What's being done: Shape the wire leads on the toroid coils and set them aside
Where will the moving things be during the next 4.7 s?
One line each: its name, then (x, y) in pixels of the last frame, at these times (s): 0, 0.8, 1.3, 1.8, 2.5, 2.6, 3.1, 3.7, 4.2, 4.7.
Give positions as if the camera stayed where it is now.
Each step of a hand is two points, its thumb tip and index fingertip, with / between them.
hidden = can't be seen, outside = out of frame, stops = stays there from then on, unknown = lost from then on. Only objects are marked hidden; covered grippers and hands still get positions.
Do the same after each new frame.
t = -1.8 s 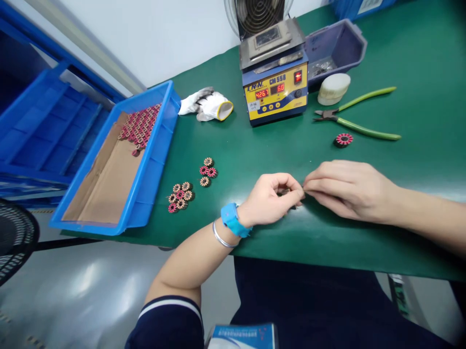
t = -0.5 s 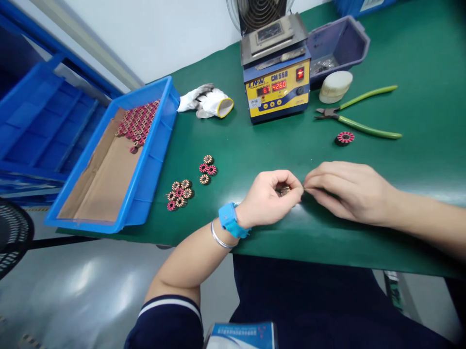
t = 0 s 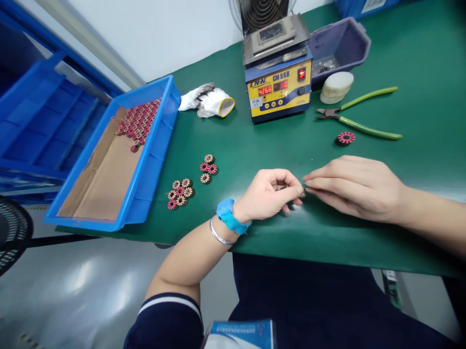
copper-wound toroid coil: (281, 187) (287, 194) (284, 190) (283, 189) (294, 182) (295, 180) (297, 174) (298, 168) (295, 169) (302, 177)
left hand: (309, 190)/(300, 193) (310, 195)/(301, 200) (311, 194)/(301, 198) (316, 196)/(302, 196) (320, 189)/(307, 183) (318, 189)/(309, 176) (312, 184)/(305, 164) (304, 173)/(297, 157) (306, 178)/(296, 156) (312, 186)/(307, 161)
right hand: (315, 192)/(306, 190) (307, 189)/(312, 199) (309, 190)/(311, 195) (313, 190)/(308, 195) (313, 184)/(311, 187) (319, 181)/(315, 184) (324, 176)/(323, 179) (322, 170)/(322, 172) (311, 183)/(316, 188) (314, 173)/(314, 176)

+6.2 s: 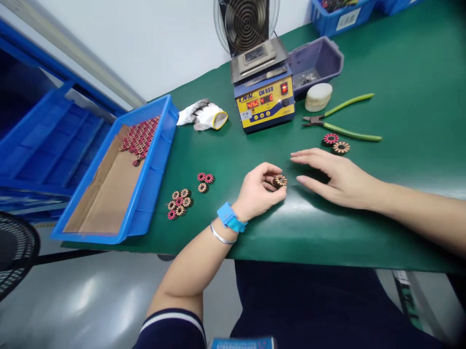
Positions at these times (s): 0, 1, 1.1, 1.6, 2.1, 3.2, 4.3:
left hand: (286, 188)/(280, 173) (296, 196)/(290, 182) (296, 196)/(290, 183) (301, 193)/(286, 179) (305, 196)/(285, 179) (308, 197)/(287, 180) (306, 197)/(289, 182)
right hand: (297, 182)/(288, 164) (299, 189)/(298, 191) (301, 187)/(301, 191) (296, 183)/(296, 181) (293, 183)/(294, 184) (296, 186)/(298, 187) (296, 185)/(298, 188)

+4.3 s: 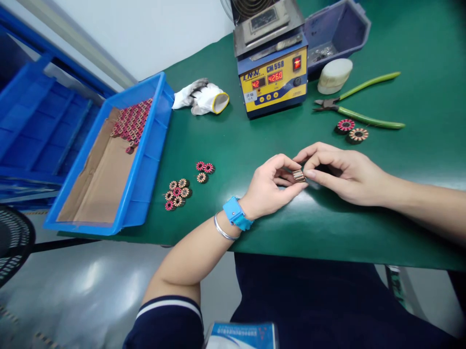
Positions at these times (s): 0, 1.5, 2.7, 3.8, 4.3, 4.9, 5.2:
left hand: (317, 190)/(298, 173) (316, 188)/(305, 174) (310, 184)/(303, 167) (310, 183)/(300, 171) (313, 186)/(301, 175) (310, 180)/(306, 168) (313, 181)/(303, 172)
right hand: (307, 176)/(307, 180) (314, 172)/(323, 177) (308, 174)/(307, 175) (314, 188)/(312, 188) (307, 174)/(311, 177) (309, 169)/(310, 175) (315, 168)/(323, 174)

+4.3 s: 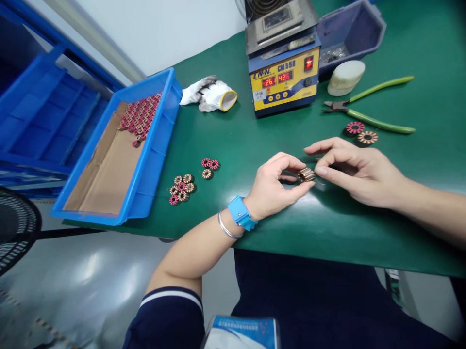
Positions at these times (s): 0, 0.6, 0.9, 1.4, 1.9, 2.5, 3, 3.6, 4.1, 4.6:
left hand: (319, 186)/(307, 175) (317, 180)/(313, 168) (320, 181)/(310, 172) (314, 182)/(309, 163) (312, 181)/(311, 163) (316, 184)/(317, 168) (317, 183)/(310, 167) (318, 186)/(313, 170) (317, 179)/(305, 165) (323, 185)/(306, 166)
right hand: (315, 174)/(317, 178) (317, 169)/(317, 175) (323, 168)/(330, 175) (324, 169)/(319, 162) (321, 175)/(317, 172) (321, 177)/(323, 175) (320, 180)/(324, 183) (320, 172)/(322, 175) (324, 177)/(322, 167) (326, 173)/(315, 176)

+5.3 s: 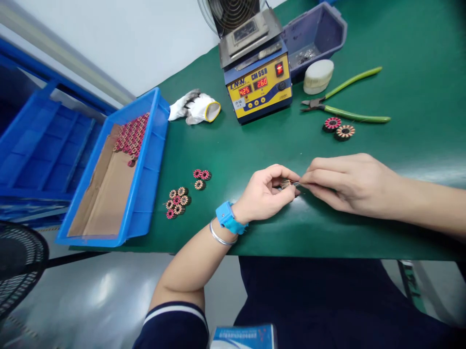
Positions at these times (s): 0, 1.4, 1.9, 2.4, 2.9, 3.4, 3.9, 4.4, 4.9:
copper-wound toroid coil: (286, 184) (286, 189) (276, 181) (284, 175) (284, 173) (280, 174) (281, 182) (283, 193) (281, 189)
left hand: (301, 192)/(298, 181) (294, 182)/(291, 189) (298, 178)/(290, 183) (292, 168)/(284, 174) (290, 166)/(283, 172) (285, 166)/(281, 172) (291, 173)/(287, 180) (297, 188)/(293, 197) (294, 182)/(291, 188)
right hand: (307, 185)/(305, 190) (309, 174)/(312, 178) (301, 172)/(307, 178) (296, 176)/(280, 171) (297, 177)/(278, 169) (298, 179)/(281, 173) (299, 176)/(288, 176) (294, 185)/(307, 194) (302, 181)/(293, 183)

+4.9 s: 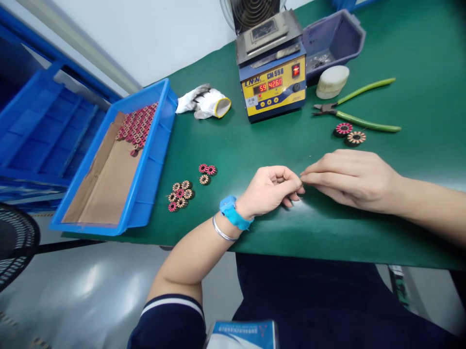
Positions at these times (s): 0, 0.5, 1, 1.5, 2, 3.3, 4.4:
copper-wound toroid coil: (290, 188) (292, 192) (281, 182) (285, 186) (287, 189) (284, 188) (292, 196)
left hand: (303, 182)/(300, 188) (310, 189)/(303, 197) (310, 179)/(297, 185) (309, 185)/(300, 192) (309, 187)/(300, 194) (310, 189)/(299, 196) (309, 193)/(302, 197)
right hand: (312, 182)/(303, 183) (305, 187)/(318, 196) (309, 184)/(304, 181) (307, 182)/(315, 190) (305, 182)/(314, 191) (308, 186)/(314, 193) (308, 183)/(318, 198)

